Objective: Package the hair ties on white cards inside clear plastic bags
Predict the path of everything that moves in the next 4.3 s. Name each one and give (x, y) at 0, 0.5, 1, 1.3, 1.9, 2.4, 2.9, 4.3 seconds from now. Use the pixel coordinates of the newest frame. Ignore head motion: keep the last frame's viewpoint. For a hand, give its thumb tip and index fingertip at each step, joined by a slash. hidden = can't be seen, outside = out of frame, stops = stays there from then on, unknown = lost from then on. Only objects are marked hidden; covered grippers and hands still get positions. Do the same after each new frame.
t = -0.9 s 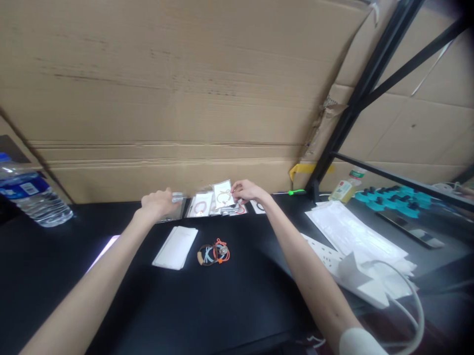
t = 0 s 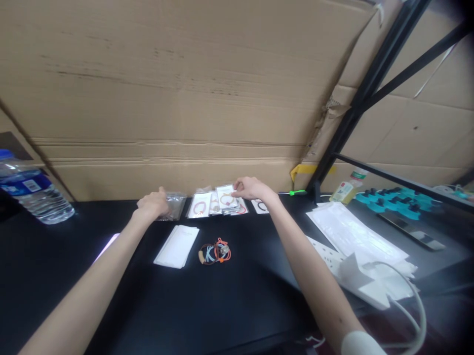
clear plastic bag: (173, 204) (192, 178) (205, 198) (200, 211) (191, 223) (192, 226) stops
left hand: (170, 214)/(165, 196) (189, 185)/(181, 162) (208, 207)/(208, 179) (208, 211)/(212, 192) (193, 201)/(214, 216) (194, 206)/(214, 224) (197, 209)/(215, 230) (195, 210)/(216, 220)
right hand: (232, 197)/(235, 191) (209, 186)/(205, 187) (212, 189)/(212, 184) (210, 201)/(213, 197) (203, 214)/(205, 212) (204, 220)/(202, 214) (200, 228)/(203, 220) (204, 223)/(203, 216)

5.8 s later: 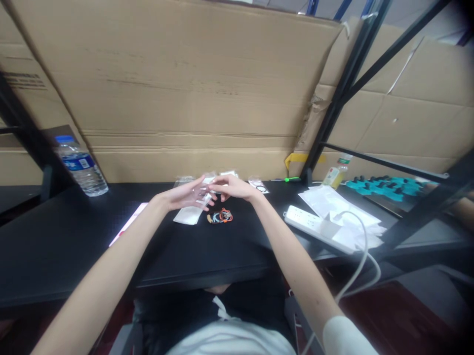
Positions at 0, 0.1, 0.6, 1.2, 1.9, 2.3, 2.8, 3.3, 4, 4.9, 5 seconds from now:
clear plastic bag: (203, 191) (202, 191) (203, 189) (203, 187) (187, 174) (190, 176) (190, 175) (199, 179) (199, 189) stops
white card: (188, 215) (188, 215) (188, 215) (188, 215) (188, 215) (194, 208) (198, 206) (232, 158) (217, 172) (202, 192) (201, 193)
left hand: (208, 176)/(217, 192) (207, 175)/(216, 190) (207, 177)/(217, 191) (204, 177)/(215, 185) (184, 160)/(197, 165) (188, 162)/(199, 169) (189, 162)/(201, 169) (197, 167)/(211, 176) (201, 171)/(216, 184) stops
right hand: (208, 188)/(207, 191) (208, 188)/(207, 190) (209, 186)/(206, 190) (212, 174)/(208, 180) (197, 211)/(206, 203) (199, 207)/(207, 201) (203, 198)/(205, 195) (239, 160)/(245, 150) (227, 167)/(227, 159) (213, 176)/(212, 178) (212, 178)/(211, 180)

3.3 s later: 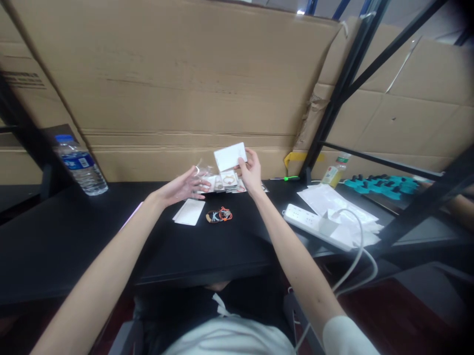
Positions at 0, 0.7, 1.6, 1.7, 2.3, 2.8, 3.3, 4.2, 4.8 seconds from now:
clear plastic bag: (198, 177) (198, 188) (200, 189) stops
white card: (230, 157) (216, 170) (200, 190) (200, 191) (198, 192) stops
left hand: (196, 166)/(210, 175) (200, 169)/(215, 182) (202, 172)/(217, 183) (202, 172)/(217, 183) (203, 173)/(215, 186) (205, 175)/(216, 188) stops
right hand: (238, 159)/(244, 149) (226, 166)/(226, 158) (212, 175)/(211, 177) (211, 177)/(210, 179) (211, 179)/(211, 181) (210, 181)/(211, 183) (210, 183)/(211, 185) (209, 188)/(207, 188) (209, 187)/(206, 190)

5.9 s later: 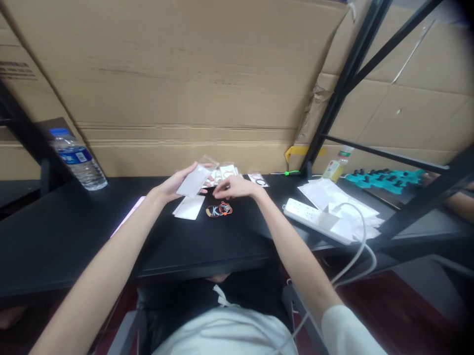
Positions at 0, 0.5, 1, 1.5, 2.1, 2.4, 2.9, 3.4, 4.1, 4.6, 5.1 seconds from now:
clear plastic bag: (197, 178) (197, 178) (197, 177) (200, 183) (208, 186) (206, 186) (204, 183) (204, 182) (205, 175) stops
white card: (194, 181) (194, 181) (194, 181) (198, 185) (207, 188) (206, 187) (204, 184) (204, 183) (205, 176) stops
black hair tie with tan piece: (212, 211) (212, 212) (213, 198) (223, 168) (214, 174) (212, 175) (203, 176) (205, 185) (204, 180) stops
left hand: (199, 163)/(213, 166) (200, 164)/(214, 167) (198, 163)/(214, 166) (205, 168)/(217, 173) (208, 166)/(224, 177) (204, 166)/(220, 172) (199, 164)/(213, 168) (198, 162)/(214, 165) (197, 156)/(220, 168) (196, 156)/(220, 170) (196, 156)/(217, 166)
right hand: (215, 197)/(215, 196) (214, 210)/(213, 209) (212, 195)/(213, 197) (223, 161)/(225, 161) (214, 167)/(214, 167) (211, 168)/(209, 165) (208, 172)/(206, 167) (206, 183)/(206, 178) (206, 179)/(200, 178) (204, 169)/(202, 166) (205, 177)/(216, 173)

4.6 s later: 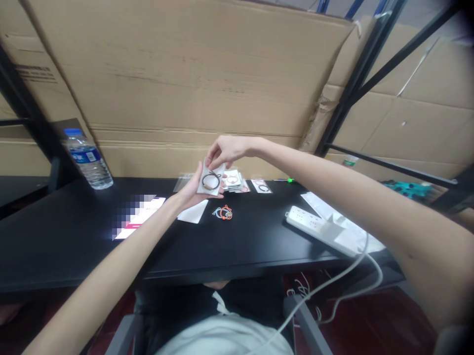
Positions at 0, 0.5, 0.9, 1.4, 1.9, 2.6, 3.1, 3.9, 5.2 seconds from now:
clear plastic bag: (211, 177) (210, 176) (209, 176) (209, 178) (208, 181) (214, 189) (223, 187) (215, 191) (233, 177)
white card: (211, 178) (209, 177) (208, 177) (208, 179) (207, 182) (215, 190) (223, 188) (216, 192) (233, 178)
black hair tie with tan piece: (211, 181) (211, 182) (209, 183) (210, 186) (209, 189) (212, 196) (222, 191) (216, 194) (234, 180)
left hand: (202, 160)/(225, 174) (202, 160)/(222, 171) (202, 160)/(223, 170) (201, 160)/(224, 178) (204, 163)/(226, 177) (217, 172)/(217, 182) (214, 171)/(218, 173) (212, 180)/(215, 179) (195, 183)/(194, 177)
right hand: (211, 174)/(208, 170) (212, 182)/(222, 178) (206, 184)/(217, 183) (210, 184)/(217, 183) (213, 177)/(218, 174) (226, 182)/(223, 173) (231, 174)/(225, 176) (227, 188)/(224, 186) (237, 174)/(236, 174)

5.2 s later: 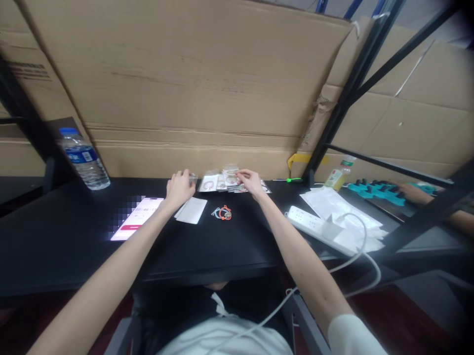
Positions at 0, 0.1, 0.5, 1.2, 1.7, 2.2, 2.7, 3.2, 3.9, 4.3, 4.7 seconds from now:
clear plastic bag: hidden hidden (187, 183) (186, 184) (186, 176) (222, 172) (220, 181) (216, 183) stops
left hand: (193, 183)/(192, 177) (190, 188)/(191, 180) (185, 197)/(189, 184) (182, 193)/(187, 186) (179, 179)/(183, 177) (208, 177)/(212, 173) (219, 190)/(216, 174) (218, 193)/(216, 175) (214, 192)/(216, 172) stops
right hand: (235, 174)/(235, 174) (236, 176)/(235, 176) (237, 183)/(234, 180) (238, 182)/(236, 174) (236, 180)/(235, 173) (232, 170)/(237, 165) (232, 181)/(233, 177) (222, 185)/(225, 181) (218, 184)/(218, 185) stops

